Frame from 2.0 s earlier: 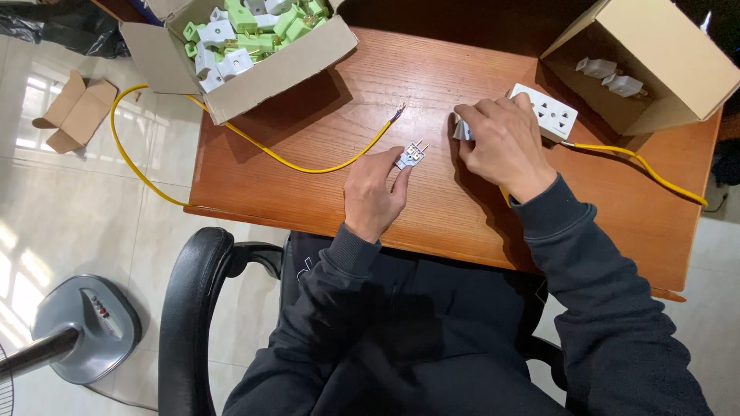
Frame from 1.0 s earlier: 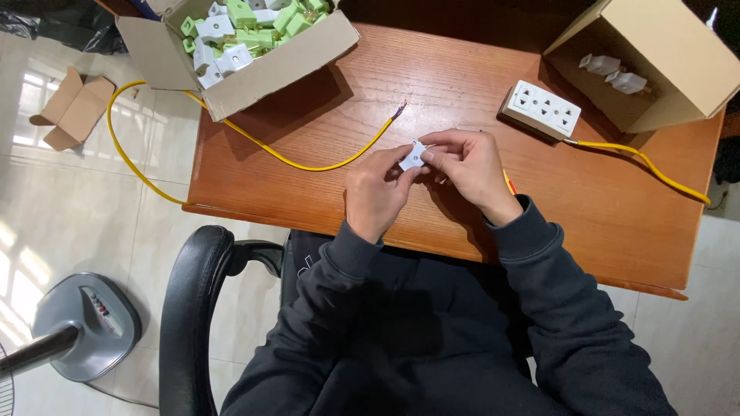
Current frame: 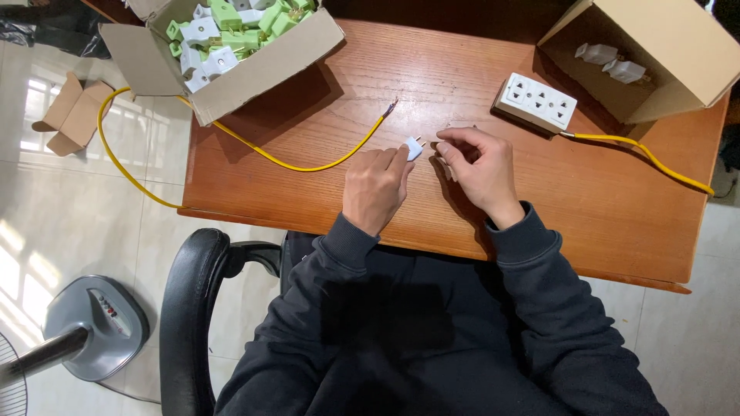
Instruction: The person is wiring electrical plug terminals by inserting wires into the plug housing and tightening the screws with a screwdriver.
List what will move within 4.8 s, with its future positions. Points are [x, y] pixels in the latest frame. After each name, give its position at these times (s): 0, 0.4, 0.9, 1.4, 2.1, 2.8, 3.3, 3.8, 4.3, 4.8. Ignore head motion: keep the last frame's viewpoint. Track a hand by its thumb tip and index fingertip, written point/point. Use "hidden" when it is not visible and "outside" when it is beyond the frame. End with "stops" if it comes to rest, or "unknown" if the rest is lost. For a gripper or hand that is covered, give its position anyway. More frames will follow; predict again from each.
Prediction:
white two-pin plug: [413, 149] [410, 150] [403, 156] [395, 167] [396, 156] [429, 174] [434, 170] [426, 167] [424, 169] [421, 172]
left hand: [411, 163]/[406, 149] [407, 161]/[408, 151] [401, 166]/[396, 160] [397, 170]/[393, 159] [394, 165]/[387, 150] [421, 181]/[419, 171] [430, 174]/[429, 155] [420, 173]/[421, 154] [416, 173]/[417, 154] [414, 175]/[418, 161]
right hand: [440, 145]/[438, 134] [422, 153]/[426, 148] [410, 155]/[406, 144] [400, 174]/[399, 157] [395, 169]/[394, 141] [425, 174]/[417, 151] [434, 166]/[437, 145] [419, 173]/[421, 144] [410, 187]/[415, 145] [410, 188]/[415, 154]

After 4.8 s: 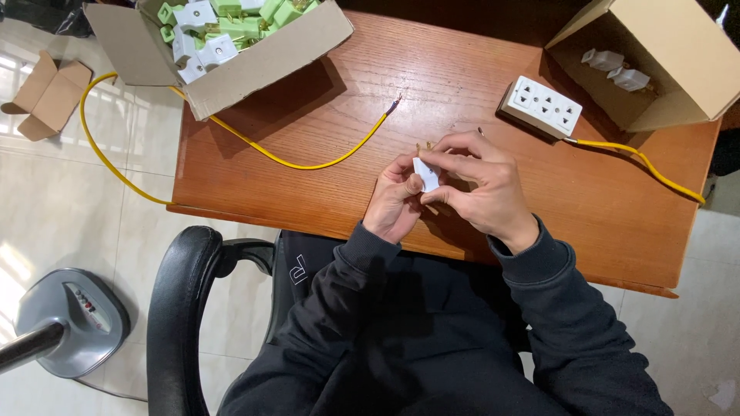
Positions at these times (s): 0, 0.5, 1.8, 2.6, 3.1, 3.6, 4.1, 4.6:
white two-pin plug: [425, 173] [433, 166] [427, 153] [432, 154] [430, 160] [432, 155] [432, 157] [429, 151]
yellow and red screwdriver: hidden hidden [499, 179] [477, 179] [468, 181] [467, 178] [469, 184] [479, 177]
left hand: [417, 175]/[420, 161] [435, 170]/[432, 154] [434, 170]/[424, 159] [433, 172]/[428, 151] [424, 157]/[429, 149] [433, 168]/[431, 147] [433, 167]/[429, 151] [435, 167]/[425, 154]
right hand: [417, 191]/[424, 156] [424, 184]/[432, 149] [513, 186]/[499, 181] [472, 178]/[467, 175] [494, 188]/[471, 193] [490, 183]/[477, 195] [496, 189]/[479, 199] [475, 187]/[504, 183]

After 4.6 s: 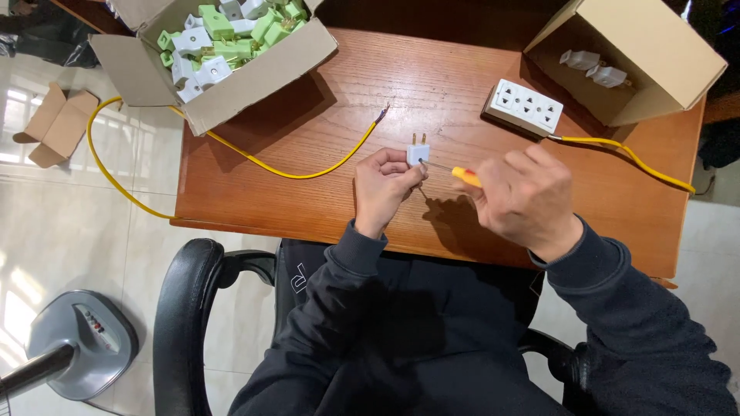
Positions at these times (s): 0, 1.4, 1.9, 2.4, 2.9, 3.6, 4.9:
white two-pin plug: [417, 155] [415, 161] [415, 159] [423, 165] [432, 162] [429, 162] [422, 161]
yellow and red screwdriver: [461, 174] [460, 187] [464, 189] [498, 144] [463, 159] [462, 157] [462, 172]
left hand: [425, 170]/[414, 158] [422, 176]/[411, 164] [424, 175]/[412, 164] [432, 182]/[422, 172] [435, 173]/[428, 160] [429, 175]/[428, 161] [430, 176]/[422, 166]
right hand: [459, 185]/[488, 181] [444, 207]/[475, 178] [456, 201]/[472, 188] [477, 141]/[472, 151] [429, 154]/[434, 151] [424, 162]/[433, 153] [453, 186]/[484, 174]

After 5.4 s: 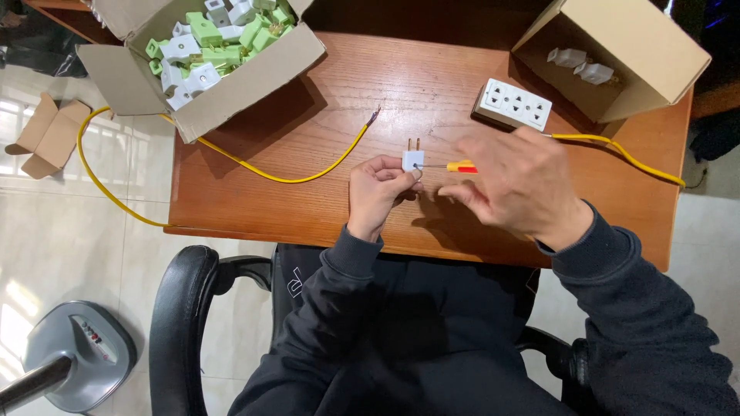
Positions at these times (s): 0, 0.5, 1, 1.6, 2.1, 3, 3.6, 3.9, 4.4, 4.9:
white two-pin plug: [413, 161] [413, 162] [418, 164] [415, 163] [413, 163] [412, 160] [471, 125] hidden hidden hidden
left hand: [420, 174]/[413, 166] [421, 174]/[412, 167] [425, 176]/[416, 170] [422, 175]/[413, 169] [420, 176]/[413, 169] [417, 172]/[412, 166] [477, 133]/[467, 121] [546, 81]/[555, 76] [584, 88]/[583, 96] [576, 74]/[582, 78]
right hand: [439, 186]/[461, 153] [459, 178]/[491, 165] [456, 188]/[487, 178] [454, 183]/[484, 169] [450, 194]/[480, 174] [464, 165]/[464, 156] [476, 188]/[485, 156] [483, 196]/[495, 168] [484, 197]/[501, 184] [479, 195]/[500, 185]

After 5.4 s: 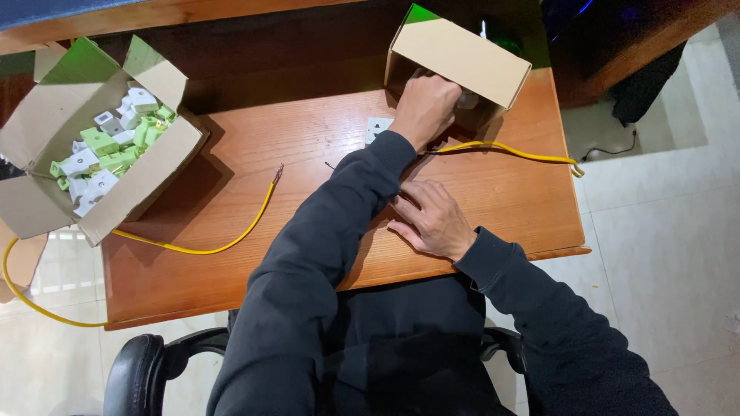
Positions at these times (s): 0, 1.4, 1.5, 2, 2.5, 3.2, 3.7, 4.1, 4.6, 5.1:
green two-pin plug: hidden hidden hidden hidden hidden [107, 153] [255, 200] [302, 204] [295, 210] [301, 200]
left hand: [440, 101]/[441, 104] [111, 168]/[95, 151] [110, 163]/[100, 140] [110, 168]/[107, 143] [120, 163]/[118, 151] [105, 147]/[103, 145] [245, 199]/[251, 188] [295, 203]/[290, 170] [277, 201]/[303, 178] [305, 212]/[305, 186]
right hand: [387, 222]/[392, 200] [390, 218]/[389, 190] [390, 217]/[389, 189] [390, 217]/[389, 190] [388, 217]/[388, 189] [378, 226]/[377, 198] [370, 217]/[367, 206] [389, 202]/[378, 195] stops

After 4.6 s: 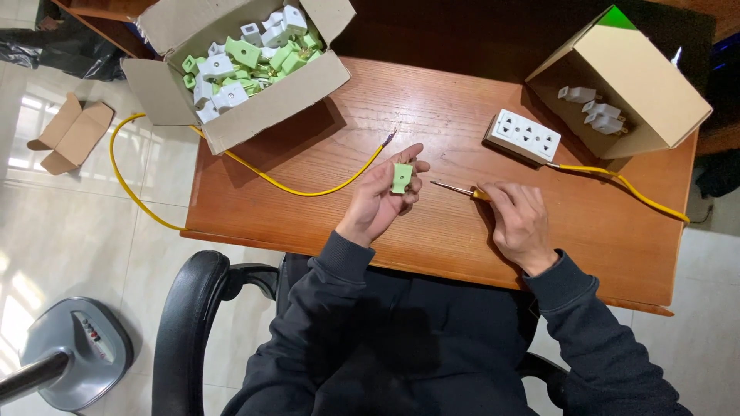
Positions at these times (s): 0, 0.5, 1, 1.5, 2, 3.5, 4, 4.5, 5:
yellow and red screwdriver: [478, 194] [477, 193] [513, 201] [480, 204] [476, 203] [478, 203] [483, 208] [501, 212] [478, 204]
green two-pin plug: [401, 178] [414, 170] [425, 173] [429, 179] [432, 182] stops
left hand: [392, 163]/[417, 148] [416, 183]/[420, 157] [427, 183]/[422, 176] [433, 192]/[426, 182] [437, 196]/[430, 187] stops
right hand: [494, 199]/[482, 187] [492, 199]/[481, 187] [531, 214]/[515, 194] [486, 219]/[483, 198] [478, 207]/[478, 208] [474, 206]/[470, 178] [477, 211]/[482, 169] [479, 212]/[462, 190] [480, 210]/[479, 193]

